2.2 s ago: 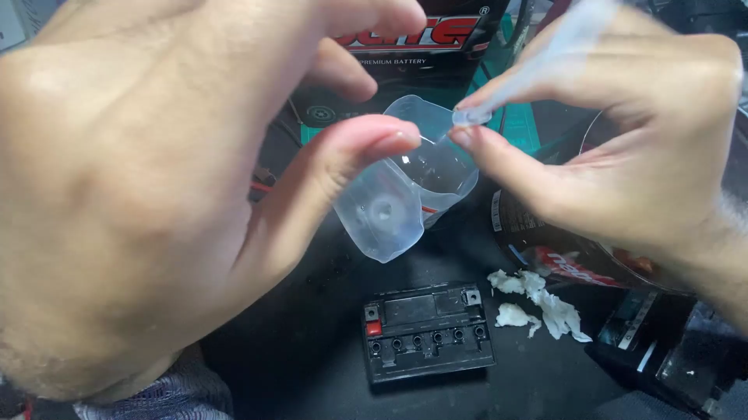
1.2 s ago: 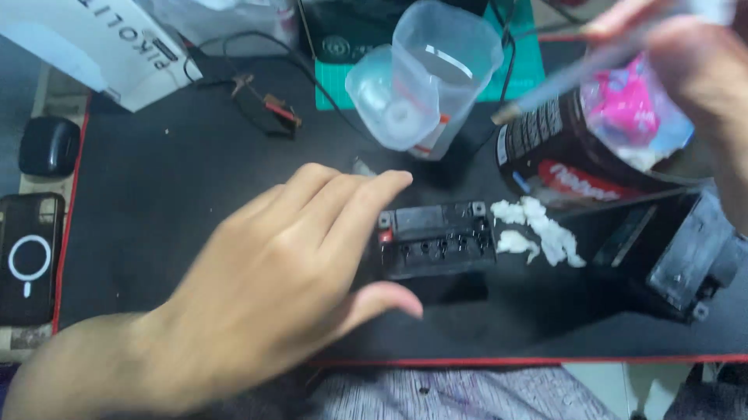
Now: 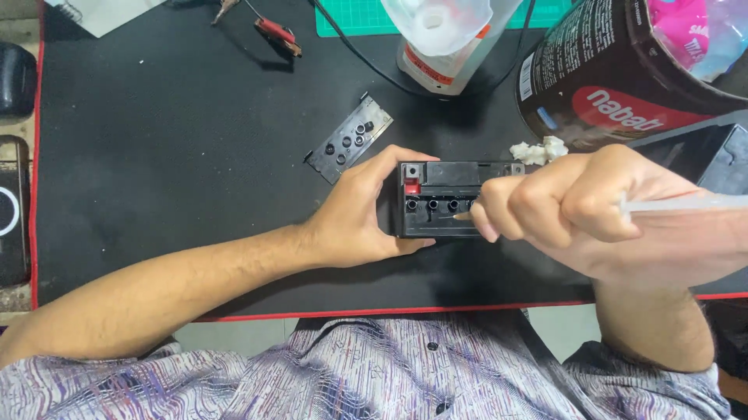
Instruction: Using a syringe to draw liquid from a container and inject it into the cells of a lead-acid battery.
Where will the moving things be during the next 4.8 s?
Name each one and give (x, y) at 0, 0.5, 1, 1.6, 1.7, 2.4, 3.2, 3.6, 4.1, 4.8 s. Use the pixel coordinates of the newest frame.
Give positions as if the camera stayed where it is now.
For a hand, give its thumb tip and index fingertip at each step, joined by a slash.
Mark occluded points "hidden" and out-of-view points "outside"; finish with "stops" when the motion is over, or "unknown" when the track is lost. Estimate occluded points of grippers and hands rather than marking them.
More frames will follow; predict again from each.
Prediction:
clear plastic syringe: (622, 207) (562, 216) (542, 213) (580, 213) (588, 215) (578, 205) (610, 195) (613, 197) (650, 186) (672, 185)
right hand: (710, 213)/(636, 216) (603, 229)/(583, 226) (626, 211)/(569, 221) (653, 222)/(597, 224) (658, 224)/(603, 226) (677, 201)/(597, 218) (735, 182)/(618, 202) outside/(624, 207) outside/(653, 201) outside/(668, 206)

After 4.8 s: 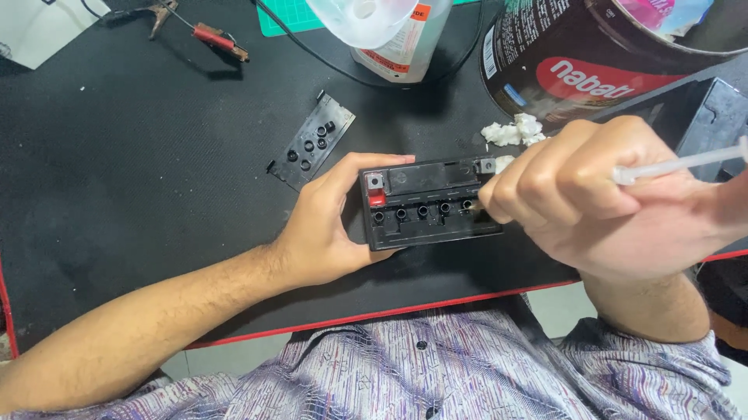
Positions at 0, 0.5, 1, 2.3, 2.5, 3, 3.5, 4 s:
clear plastic syringe: (622, 176) (623, 174) (636, 177) (635, 180) (624, 182) (652, 184) (633, 188) (628, 191)
right hand: outside/(631, 190) outside/(638, 185) outside/(648, 187) (729, 160)/(653, 193) (699, 167)/(639, 194) (716, 177)/(664, 198) (680, 187)/(662, 202) (679, 195)/(645, 202)

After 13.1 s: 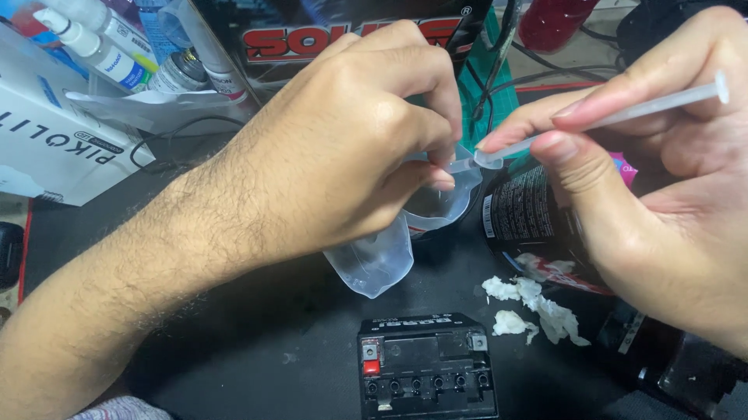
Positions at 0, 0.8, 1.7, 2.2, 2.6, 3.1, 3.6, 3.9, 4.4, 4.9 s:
clear plastic syringe: (497, 156) (486, 168) (620, 245) (656, 266) outside outside outside outside outside outside
left hand: (457, 178)/(426, 171) (454, 195)/(423, 180) outside outside/(334, 359) outside/(340, 345) outside/(363, 342) stops

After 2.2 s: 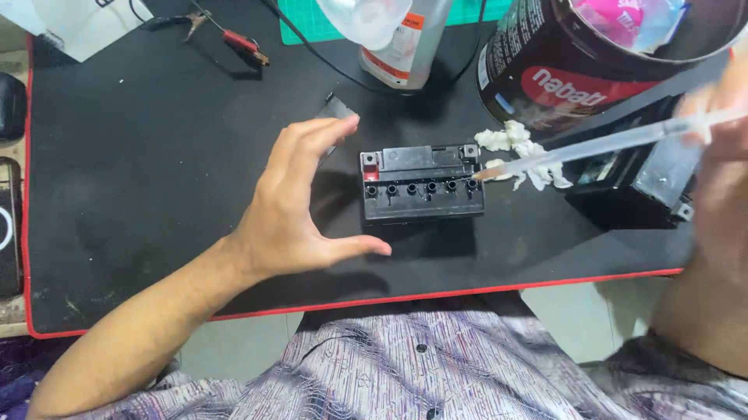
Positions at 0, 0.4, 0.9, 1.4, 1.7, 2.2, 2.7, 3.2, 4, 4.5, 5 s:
clear plastic syringe: (643, 134) (625, 131) (611, 154) (586, 169) (578, 159) (569, 150) (568, 156) (537, 162) (603, 146) (598, 146) (578, 151)
left hand: (391, 255)/(351, 125) (383, 255)/(354, 133) (392, 261)/(374, 145) stops
right hand: (694, 140)/(688, 139) (734, 117)/(690, 149) (658, 195)/(636, 189) (613, 180)/(610, 177) (605, 165)/(604, 172) (625, 141)/(600, 168) (627, 167)/(588, 189) (600, 159)/(558, 191) (658, 111)/(631, 163) (674, 145)/(614, 167) (655, 142)/(597, 172)

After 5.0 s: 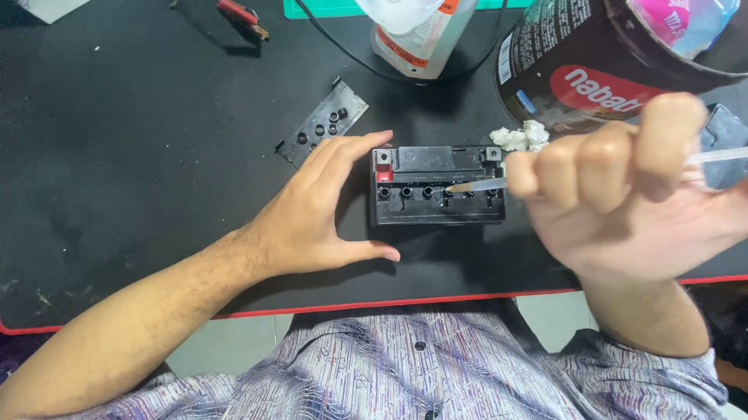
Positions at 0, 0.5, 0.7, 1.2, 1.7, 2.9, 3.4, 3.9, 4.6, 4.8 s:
clear plastic syringe: (643, 163) (576, 177) (569, 180) (589, 168) (668, 153) (673, 157) (568, 146) (477, 150) (467, 153) (488, 152)
right hand: outside/(655, 186) (704, 164)/(588, 200) (689, 167)/(586, 201) (700, 150)/(603, 188) outside/(718, 160) outside/(721, 166) (685, 121)/(652, 91) (542, 130)/(501, 147) (532, 149)/(499, 145) (565, 144)/(524, 146)

